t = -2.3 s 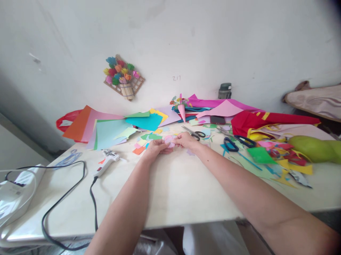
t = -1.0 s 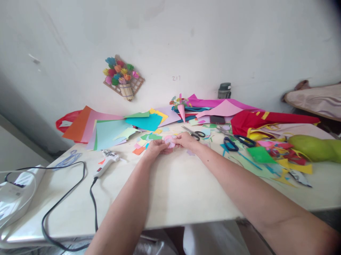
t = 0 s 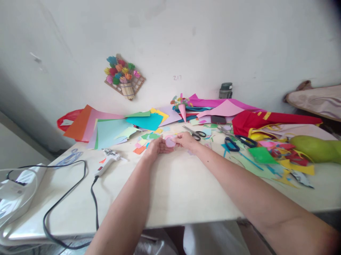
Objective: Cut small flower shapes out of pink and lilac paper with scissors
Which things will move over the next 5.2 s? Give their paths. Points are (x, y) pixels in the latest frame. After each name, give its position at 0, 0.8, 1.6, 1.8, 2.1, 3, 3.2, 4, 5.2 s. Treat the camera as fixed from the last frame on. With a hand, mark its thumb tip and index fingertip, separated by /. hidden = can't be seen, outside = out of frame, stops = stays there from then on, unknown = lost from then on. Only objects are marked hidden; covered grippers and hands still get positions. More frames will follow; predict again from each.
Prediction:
black pen: hidden hidden hidden hidden (201, 145) (193, 136) (191, 134) (188, 124) (180, 136)
left hand: (166, 134)/(168, 143) (173, 141)/(168, 145) (174, 143)/(168, 146) (174, 141)/(168, 144) (173, 139)/(167, 143) (170, 137)/(165, 141) (169, 137)/(165, 141) (169, 137)/(164, 142) (172, 144)/(169, 147)
right hand: (170, 141)/(175, 143) (171, 141)/(175, 143) (171, 142)/(174, 143) (171, 141)/(173, 142) (170, 139)/(171, 140) (193, 141)/(190, 138) (193, 140)/(189, 136) (181, 119)/(187, 123) (173, 142)/(171, 140)

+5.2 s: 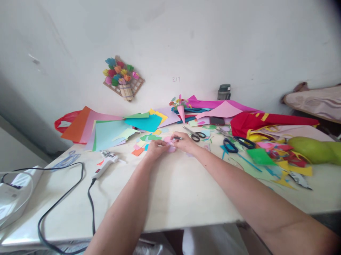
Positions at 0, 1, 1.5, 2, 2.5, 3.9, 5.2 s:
right hand: (172, 144)/(169, 141) (174, 133)/(173, 137) (174, 136)/(174, 141) (172, 138)/(172, 144) stops

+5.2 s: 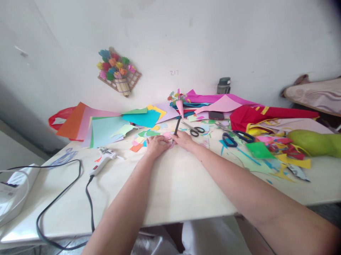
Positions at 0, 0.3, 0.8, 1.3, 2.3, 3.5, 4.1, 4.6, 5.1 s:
left hand: (169, 145)/(169, 143) (169, 145)/(169, 143) (170, 145)/(168, 143) (169, 145)/(168, 143) (169, 145)/(169, 143) (172, 145)/(158, 135) stops

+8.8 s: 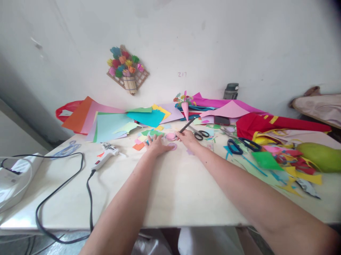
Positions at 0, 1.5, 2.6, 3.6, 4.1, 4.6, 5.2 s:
black pen: (186, 126) (176, 128) (176, 128) (177, 127) (178, 127) (177, 128) (175, 129)
right hand: (175, 132)/(174, 136) (167, 138)/(167, 138) (167, 138)/(167, 139) (168, 137)/(168, 138) (169, 137)/(168, 138) (167, 136)/(168, 137) (166, 139)/(167, 140)

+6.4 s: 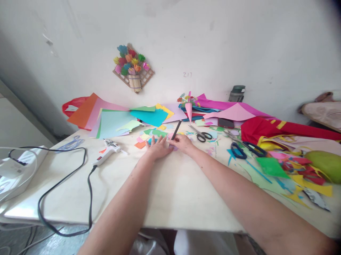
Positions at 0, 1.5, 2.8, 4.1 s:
left hand: (175, 148)/(167, 136) (174, 148)/(166, 136) (172, 145)/(169, 143) (174, 147)/(172, 145)

